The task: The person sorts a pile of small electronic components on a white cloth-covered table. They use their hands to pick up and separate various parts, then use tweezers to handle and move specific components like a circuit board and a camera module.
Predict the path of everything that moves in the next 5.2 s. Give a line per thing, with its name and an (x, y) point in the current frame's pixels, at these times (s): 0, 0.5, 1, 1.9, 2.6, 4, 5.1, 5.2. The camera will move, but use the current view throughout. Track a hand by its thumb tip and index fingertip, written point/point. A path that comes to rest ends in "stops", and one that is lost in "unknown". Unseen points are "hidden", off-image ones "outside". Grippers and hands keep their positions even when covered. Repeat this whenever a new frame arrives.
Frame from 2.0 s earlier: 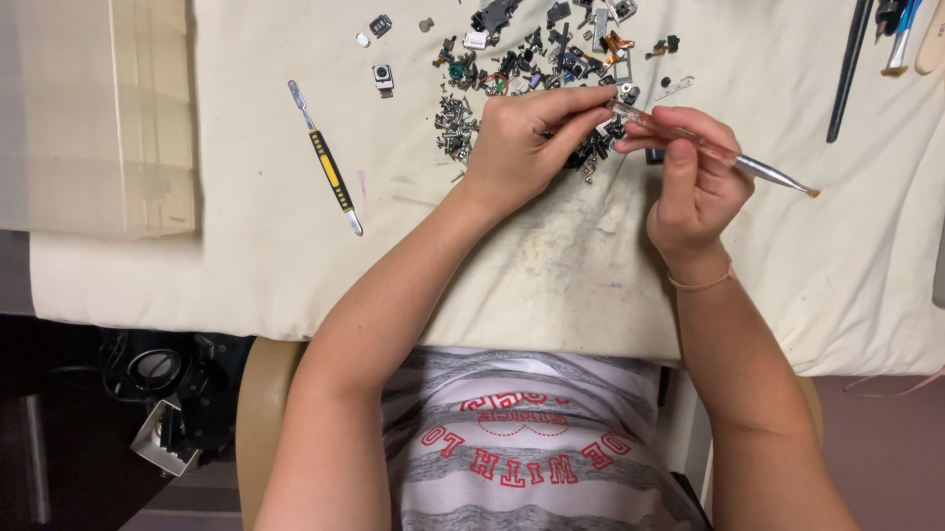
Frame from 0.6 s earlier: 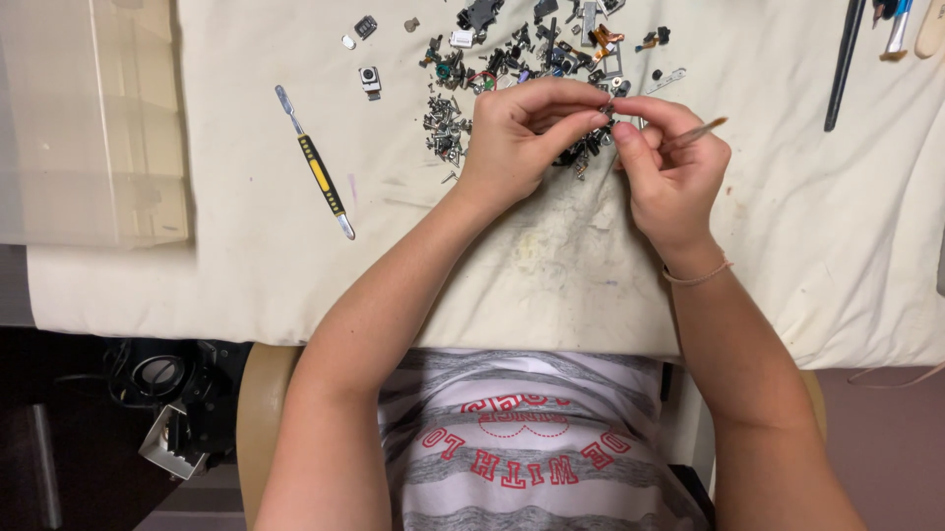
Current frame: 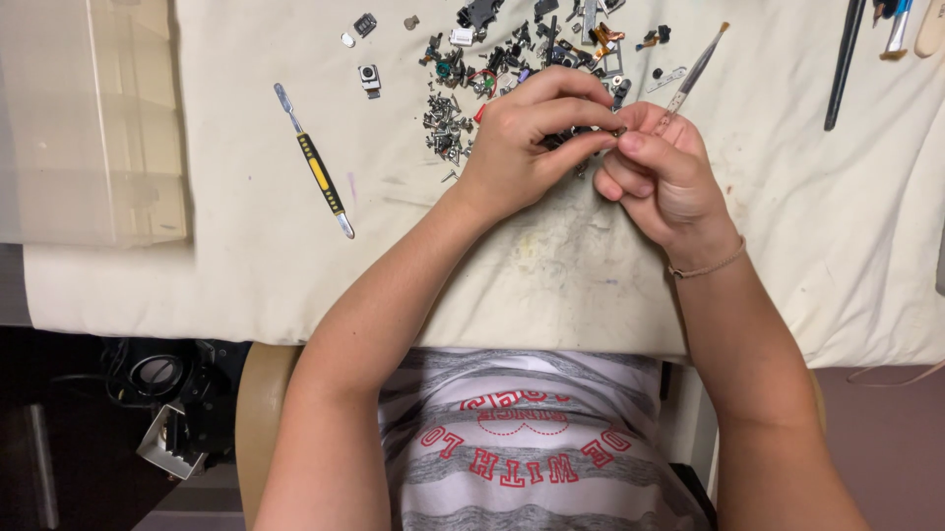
clear-handled paintbrush: (673, 106) (676, 116) (686, 110) (687, 128) (693, 124) (733, 108) (698, 146) (703, 139)
tiny square metal frame: (620, 131) (613, 124) (614, 121) (613, 120) (616, 113) (603, 98) stops
left hand: (613, 129)/(622, 119) (604, 124)/(606, 117) (602, 123)/(604, 117) (600, 122)/(613, 118) (613, 129)/(612, 103) (596, 101)/(602, 97) (594, 103)/(598, 102) (594, 105)/(598, 105)
right hand: (622, 138)/(615, 125) (618, 121)/(620, 120) (617, 120)/(618, 118) (615, 123)/(620, 121) (624, 115)/(625, 115) (698, 144)/(735, 72) (685, 141)/(661, 117) (691, 133)/(664, 116)

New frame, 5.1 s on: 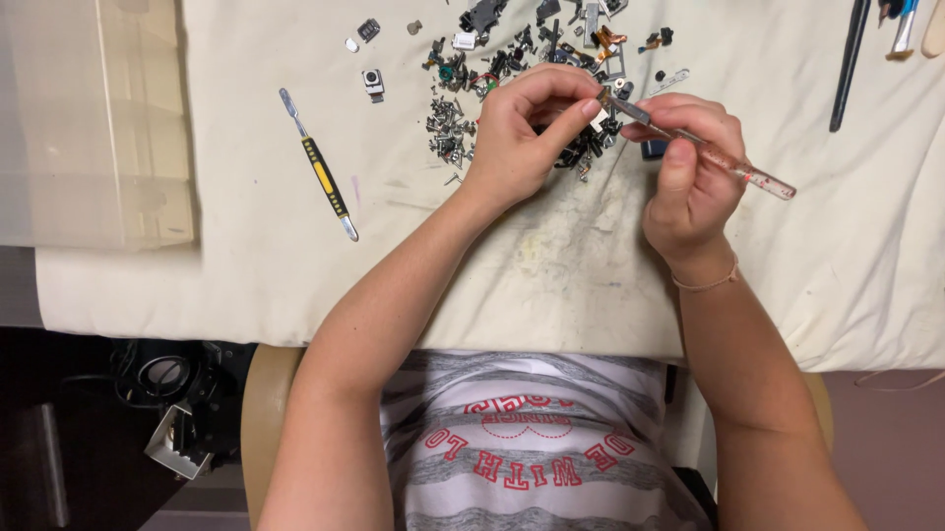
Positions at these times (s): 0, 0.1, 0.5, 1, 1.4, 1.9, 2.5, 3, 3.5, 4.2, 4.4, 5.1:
clear-handled paintbrush: (700, 145) (704, 138) (719, 113) (703, 94) (702, 94) (696, 92) (700, 108) (686, 123) (686, 122) (718, 93) (815, 48) (794, 36)
tiny square metal frame: (602, 97) (603, 99) (601, 107) (605, 112) (604, 116) (606, 113) (599, 112) (616, 117) (611, 118) (642, 97) (729, 50) (707, 61)
left hand: (595, 102)/(599, 101) (595, 103)/(600, 104) (598, 107)/(600, 109) (603, 115)/(598, 111) (603, 119)/(617, 102) (604, 124)/(616, 97) (603, 124)/(615, 90) (614, 129)/(623, 105) (610, 125)/(611, 113) (604, 118)/(607, 115) (547, 97)/(576, 88) (427, 27)/(411, 45)
right hand: (686, 139)/(662, 115) (692, 131)/(665, 115) (708, 105)/(682, 100) (707, 87)/(681, 92) (709, 84)/(682, 94) (703, 81)/(677, 89) (632, 112)/(647, 104) (623, 116)/(625, 113) (621, 118)/(626, 115) (651, 96)/(657, 97) (738, 54)/(744, 56) (761, 71)/(747, 51)

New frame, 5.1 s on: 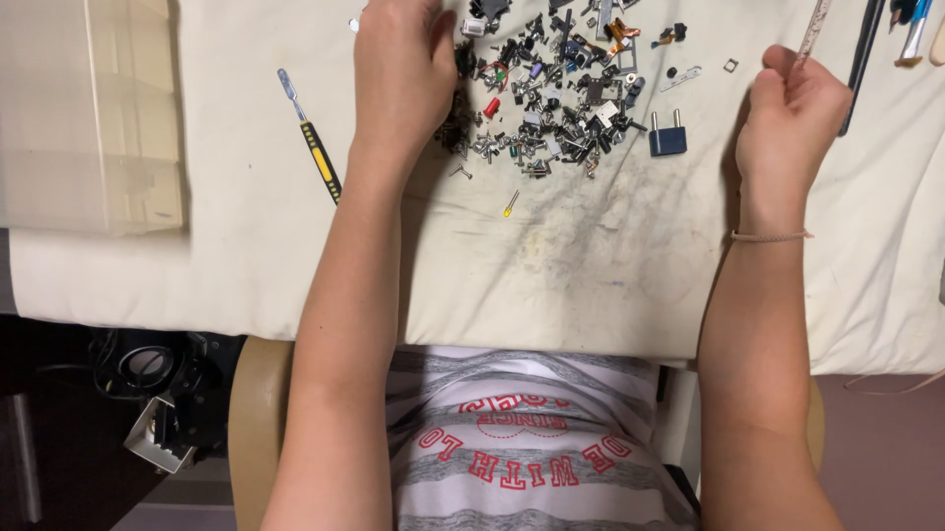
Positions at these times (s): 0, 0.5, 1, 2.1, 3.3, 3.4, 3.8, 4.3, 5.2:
clear-handled paintbrush: (808, 44) (592, 159) (630, 124) (674, 128) (576, 107) (582, 113) (584, 114) (582, 133) (555, 164)
pile of small electronic components: (546, 91) (546, 91) (536, 94) (567, 87) (532, 93) (527, 94) (514, 99) (507, 100) (496, 94)
left hand: (438, 19)/(422, 38) (504, 101)/(453, 1) (539, 155)/(499, 1) (579, 181)/(557, 130) (455, 50)/(443, 20) (486, 82)/outside (489, 66)/outside (474, 116)/outside (469, 174)/outside
right hand: (773, 79)/(760, 57) (608, 138)/(563, 134) (635, 123)/(606, 116) (653, 114)/(643, 102) (574, 136)/(572, 112) (581, 134)/(578, 117) (590, 127)/(577, 111) (602, 146)/(583, 134) (580, 175)/(559, 168)

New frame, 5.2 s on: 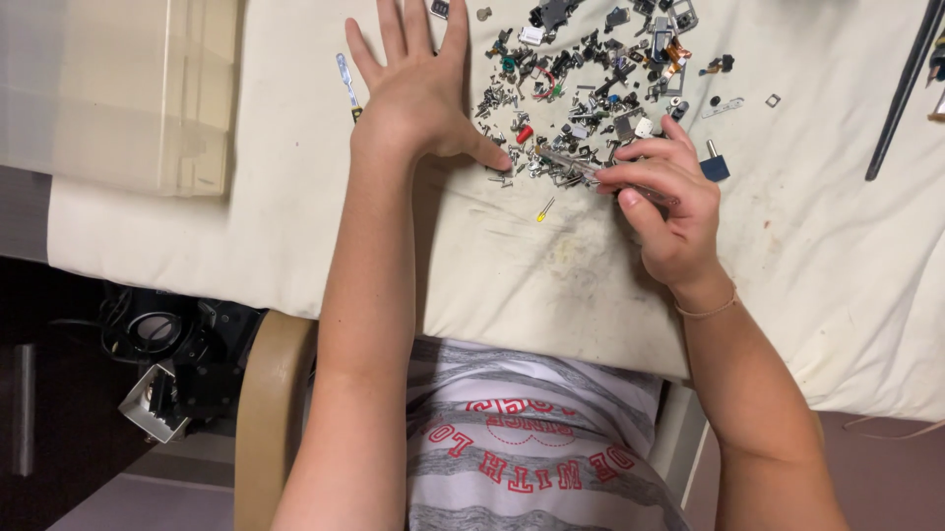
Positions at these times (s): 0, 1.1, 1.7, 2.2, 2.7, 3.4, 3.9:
clear-handled paintbrush: (602, 174) (710, 96) (713, 84) (679, 74) (667, 81) (670, 128) (662, 149)
pile of small electronic components: (583, 97) (612, 96) (615, 97) (604, 98) (600, 100) (599, 102) (587, 102)
left hand: (512, 176)/outside (620, 119)/(627, 29) (624, 128)/(600, 100) (592, 89)/(583, 47) (577, 73)/(568, 37) (587, 38)/outside outside/(441, 2)
right hand: (626, 187)/(605, 179) (718, 124)/(705, 96) (719, 108)/(709, 81) (689, 110)/(676, 76) (689, 115)/(673, 88) (713, 146)/(687, 133) (707, 167)/(678, 158)

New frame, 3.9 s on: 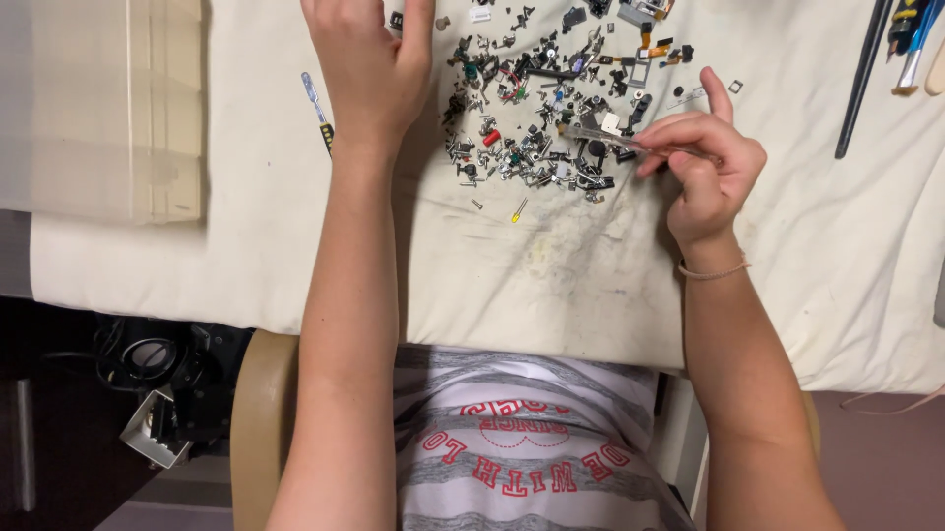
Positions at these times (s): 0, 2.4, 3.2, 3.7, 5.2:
clear-handled paintbrush: (628, 142) (563, 124) (831, 91) (805, 76) (805, 76)
yellow and black metal spudger: (329, 140) (329, 140) (322, 90) outside (553, 15)
right hand: (670, 157)/(642, 149) (583, 148)/(563, 135) (757, 168)/(815, 124) (897, 88)/(887, 98) (919, 31)/(916, 28)

